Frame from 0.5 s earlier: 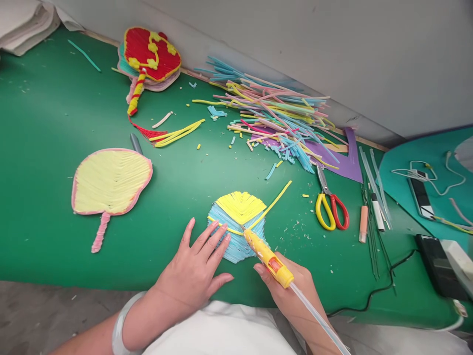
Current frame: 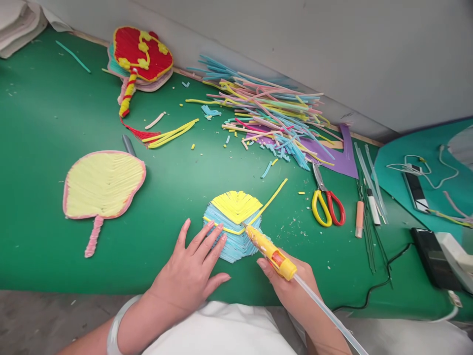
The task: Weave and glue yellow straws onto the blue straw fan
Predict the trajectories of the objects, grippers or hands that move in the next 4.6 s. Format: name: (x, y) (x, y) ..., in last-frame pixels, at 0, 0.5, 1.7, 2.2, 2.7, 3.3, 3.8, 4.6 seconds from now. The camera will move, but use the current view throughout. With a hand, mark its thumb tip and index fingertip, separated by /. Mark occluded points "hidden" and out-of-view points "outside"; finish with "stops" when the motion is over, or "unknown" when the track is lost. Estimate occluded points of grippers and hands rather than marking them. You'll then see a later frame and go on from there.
yellow hot glue gun: (271, 252) (275, 249) (283, 240) (288, 237) (291, 235) (294, 233) (288, 240) (299, 234)
right hand: (261, 257)/(270, 273) (264, 253)/(275, 274) (270, 244)/(278, 265) (275, 240)/(276, 258) (277, 236)/(279, 256) (279, 234)/(282, 256) (275, 242)/(279, 264) (286, 236)/(279, 246)

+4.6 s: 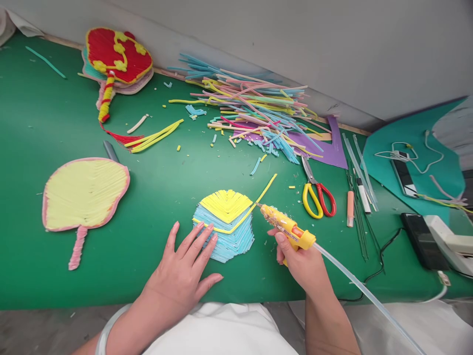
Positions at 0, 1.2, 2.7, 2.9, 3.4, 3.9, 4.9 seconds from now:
yellow hot glue gun: (289, 229) (314, 203) stops
long yellow straw: (245, 216) (245, 216) (254, 209) (254, 209) (254, 211) (250, 211) (248, 204)
left hand: (220, 268)/(218, 238) (221, 269)/(219, 238) (227, 277)/(228, 248) (226, 277)/(229, 249) (234, 262)/(237, 240) (230, 259)/(235, 239) (231, 259)/(235, 237)
right hand: (275, 232)/(271, 242) (324, 196)/(322, 220) (233, 226)/(228, 228) (236, 227)/(232, 227) (274, 204)/(265, 199) (269, 200)/(265, 203) (262, 193)/(257, 193)

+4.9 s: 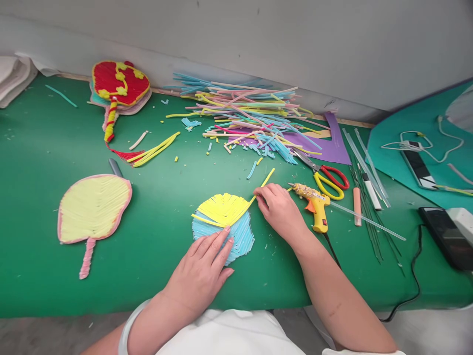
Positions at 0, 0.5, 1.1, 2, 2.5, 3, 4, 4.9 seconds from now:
long yellow straw: (245, 208) (250, 203) (256, 196) (257, 195) (258, 196) (258, 195) (261, 197) (250, 208)
left hand: (230, 264)/(233, 242) (229, 263)/(233, 242) (206, 243)/(208, 225) (205, 245)/(208, 225) (208, 244)/(209, 223) (211, 242)/(209, 220) (215, 242)/(209, 218) (229, 246)/(223, 220)
right hand: (259, 196)/(254, 196) (245, 214)/(240, 212) (227, 226)/(222, 226) (227, 225)/(220, 226) (227, 226)/(221, 226) (228, 225)/(220, 227) (227, 225)/(220, 226) (250, 210)/(244, 207)

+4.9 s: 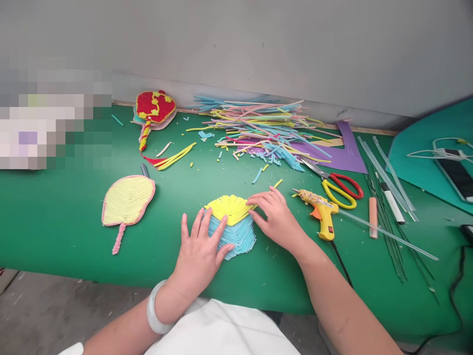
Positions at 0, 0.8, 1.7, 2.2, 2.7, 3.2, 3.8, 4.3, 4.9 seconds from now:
long yellow straw: (251, 208) (249, 210) (249, 210) (248, 211) (248, 211) (249, 210) (254, 204) (258, 198) (258, 198)
left hand: (231, 242)/(227, 218) (244, 251)/(241, 220) (246, 251)/(243, 222) (246, 251)/(242, 222) (246, 250)/(242, 221) (246, 251)/(242, 222) (246, 251)/(242, 222) (234, 238)/(233, 210) (229, 239)/(221, 206)
right hand: (251, 210)/(246, 207) (258, 205)/(250, 206) (255, 208)/(249, 207) (253, 207)/(249, 209) (253, 208)/(249, 210) (257, 199)/(250, 196) (246, 204)/(244, 190) (253, 199)/(250, 187) (224, 235)/(223, 202)

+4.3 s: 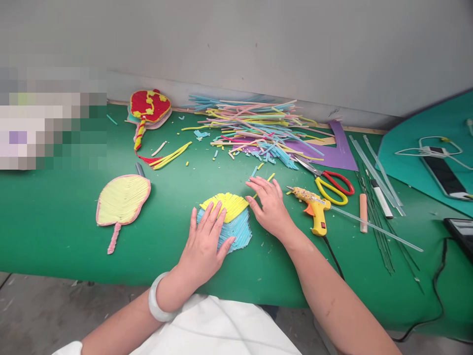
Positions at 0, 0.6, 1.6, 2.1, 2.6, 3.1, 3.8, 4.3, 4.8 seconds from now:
left hand: (230, 235)/(228, 207) (224, 236)/(217, 204) (224, 243)/(202, 202) (224, 248)/(209, 207) (223, 242)/(212, 206) (222, 249)/(212, 214) (223, 247)/(213, 211) (232, 242)/(220, 205) (235, 245)/(224, 204)
right hand: (248, 197)/(245, 185) (219, 232)/(219, 200) (216, 241)/(213, 210) (217, 240)/(215, 207) (216, 240)/(213, 211) (216, 240)/(214, 210) (217, 238)/(213, 211) (223, 227)/(226, 193) (243, 203)/(240, 179)

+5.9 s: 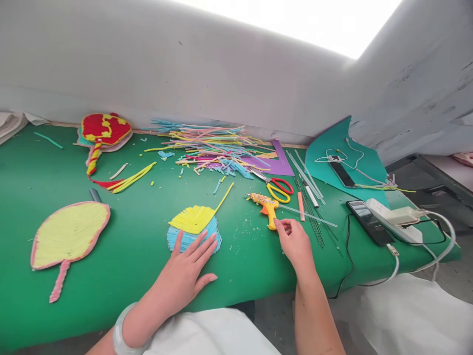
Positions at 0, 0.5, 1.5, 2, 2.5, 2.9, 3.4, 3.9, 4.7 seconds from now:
red and yellow scissors: (273, 185) (273, 186) (294, 181) (274, 208) (258, 238) (248, 241) (240, 239) (235, 239) (233, 238)
left hand: (216, 274)/(221, 243) (211, 285)/(217, 249) (209, 289)/(215, 252) (208, 290)/(215, 253) (203, 258)/(205, 233) (204, 261)/(204, 229) (205, 262)/(205, 227) (204, 260)/(205, 227) (203, 258)/(204, 232)
right hand: (278, 218)/(281, 224) (275, 190)/(279, 183) (293, 189)/(297, 176) (261, 209)/(265, 208) (244, 231)/(245, 237) (234, 240)/(243, 256) (226, 234)/(234, 253) (219, 238)/(234, 252) (219, 235)/(235, 249)

